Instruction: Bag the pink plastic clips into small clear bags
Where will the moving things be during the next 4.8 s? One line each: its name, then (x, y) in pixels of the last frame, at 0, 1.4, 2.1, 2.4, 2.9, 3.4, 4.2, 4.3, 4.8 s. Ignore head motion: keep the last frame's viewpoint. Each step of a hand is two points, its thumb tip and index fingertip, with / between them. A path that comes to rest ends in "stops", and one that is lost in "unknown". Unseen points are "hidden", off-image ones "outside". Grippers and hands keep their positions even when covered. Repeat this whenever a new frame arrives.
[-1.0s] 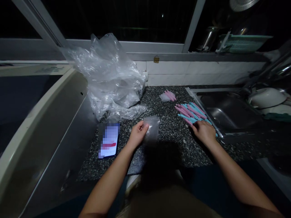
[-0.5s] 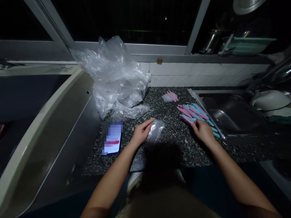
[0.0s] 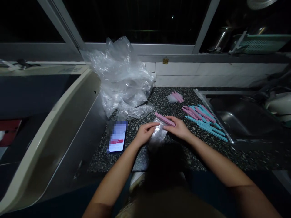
small folded clear plastic bag: (158, 134) (160, 134) (160, 133) (155, 129) (154, 132) (155, 131) (154, 134) stops
pink plastic clip: (165, 119) (169, 122) (168, 120) (164, 125) (161, 126) (159, 125) (158, 126) (158, 126) (161, 123)
left hand: (155, 127)/(160, 125) (159, 129)/(157, 117) (156, 131)/(162, 129) (149, 127)/(155, 125) (154, 123)/(153, 127) (154, 122)/(154, 127) stops
right hand: (164, 126)/(164, 121) (167, 128)/(169, 129) (167, 126)/(168, 125) (167, 128)/(166, 126) (165, 128)/(163, 126) (160, 127)/(160, 125) (160, 127)/(158, 125) (160, 127)/(158, 125) (162, 124)/(160, 122)

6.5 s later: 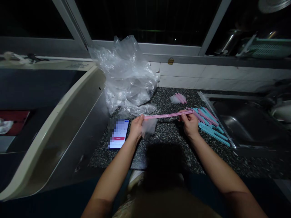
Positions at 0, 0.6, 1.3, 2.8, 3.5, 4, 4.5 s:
small folded clear plastic bag: (149, 127) (151, 129) (139, 128) (154, 130) (153, 131) stops
pink plastic clip: (170, 115) (170, 120) (174, 116) (166, 123) (165, 124) (162, 125) (155, 125)
left hand: (145, 114)/(147, 120) (148, 116)/(149, 123) (137, 122)/(139, 122) (152, 124)/(153, 123) (151, 123)/(152, 124) stops
right hand: (182, 114)/(179, 112) (169, 121)/(169, 120) (173, 117)/(174, 116) (166, 124)/(165, 123) (167, 126)/(168, 123) (167, 127)/(165, 125) (165, 128)/(162, 126)

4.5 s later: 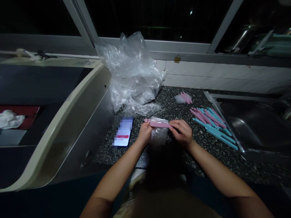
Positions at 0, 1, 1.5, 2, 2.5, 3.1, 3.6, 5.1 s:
small folded clear plastic bag: (159, 132) (162, 134) (159, 134) (158, 134) (159, 134) (164, 125) (176, 109) (181, 99)
pink plastic clip: (160, 125) (163, 122) (162, 125) (162, 126) (162, 126) (169, 118) (183, 105) (187, 99)
left hand: (158, 123)/(157, 125) (160, 126)/(159, 123) (160, 124)/(158, 124) (158, 123)/(158, 125) (158, 123)/(157, 126) (165, 125)/(162, 125) (175, 106)/(174, 105) (167, 106)/(167, 104)
right hand: (170, 128)/(167, 126) (171, 125)/(170, 123) (167, 127)/(167, 127) (165, 130)/(164, 130) (165, 129)/(165, 131) (172, 122)/(170, 122) (184, 110)/(184, 106) (164, 105)/(161, 103)

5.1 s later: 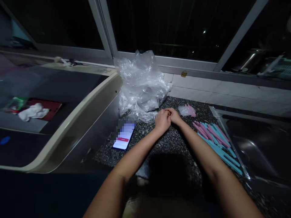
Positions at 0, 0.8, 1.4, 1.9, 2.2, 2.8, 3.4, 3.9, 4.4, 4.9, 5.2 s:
clear plastic bag: (148, 116) (164, 137) (164, 164) (158, 160) (163, 152) (164, 154) (165, 151) (159, 137) (159, 135) (163, 135) (163, 136)
left hand: (169, 117)/(169, 115) (154, 136)/(156, 136) (149, 175)/(151, 173) (141, 179)/(144, 176) (144, 161)/(147, 156) (145, 182)/(149, 181) (147, 152)/(148, 154) (147, 138)/(144, 139) (148, 135)/(146, 133) (148, 135)/(144, 126) (148, 136)/(142, 124)
right hand: (166, 115)/(164, 112) (200, 142)/(197, 143) (193, 195)/(191, 197) (169, 153)/(171, 152) (192, 154)/(192, 156) (202, 182)/(197, 183) (195, 148)/(195, 150) (181, 125)/(180, 132) (176, 136)/(175, 136) (182, 140)/(185, 143) (181, 141)/(185, 145)

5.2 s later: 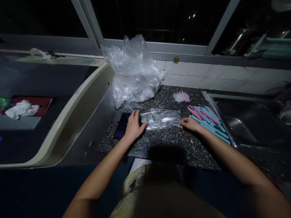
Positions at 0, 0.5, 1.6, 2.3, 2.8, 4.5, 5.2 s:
clear plastic bag: (161, 120) (162, 119) (167, 114) (172, 114) (172, 114) (170, 138) (162, 142)
left hand: (147, 123)/(140, 112) (146, 114)/(146, 112) (157, 102)/(158, 102) (157, 110)/(156, 106) (157, 113)/(158, 114) (159, 140)/(160, 140) (149, 152)/(153, 148)
right hand: (178, 124)/(182, 127) (177, 111)/(176, 111) (181, 110)/(180, 111) (191, 114)/(190, 113) (182, 128)/(183, 129) (180, 163)/(178, 156) (179, 155)/(174, 151)

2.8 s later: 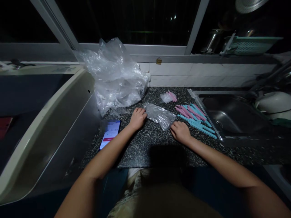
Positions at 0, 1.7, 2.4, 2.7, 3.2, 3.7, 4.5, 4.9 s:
clear plastic bag: (160, 116) (159, 142) (152, 147) (150, 144) (148, 133) (150, 134) (148, 134) (149, 139)
left hand: (145, 117)/(146, 118) (148, 145)/(149, 145) (139, 160)/(143, 155) (137, 155)/(142, 153) (136, 142)/(137, 149) (138, 140)/(135, 144) (142, 150)/(141, 152) (140, 153)/(143, 146)
right hand: (171, 129)/(173, 129) (171, 166)/(168, 160) (170, 158)/(165, 154) (166, 147)/(160, 147) (161, 133)/(164, 138) (164, 135)/(166, 137) (152, 146)/(152, 146) (155, 143)/(155, 144)

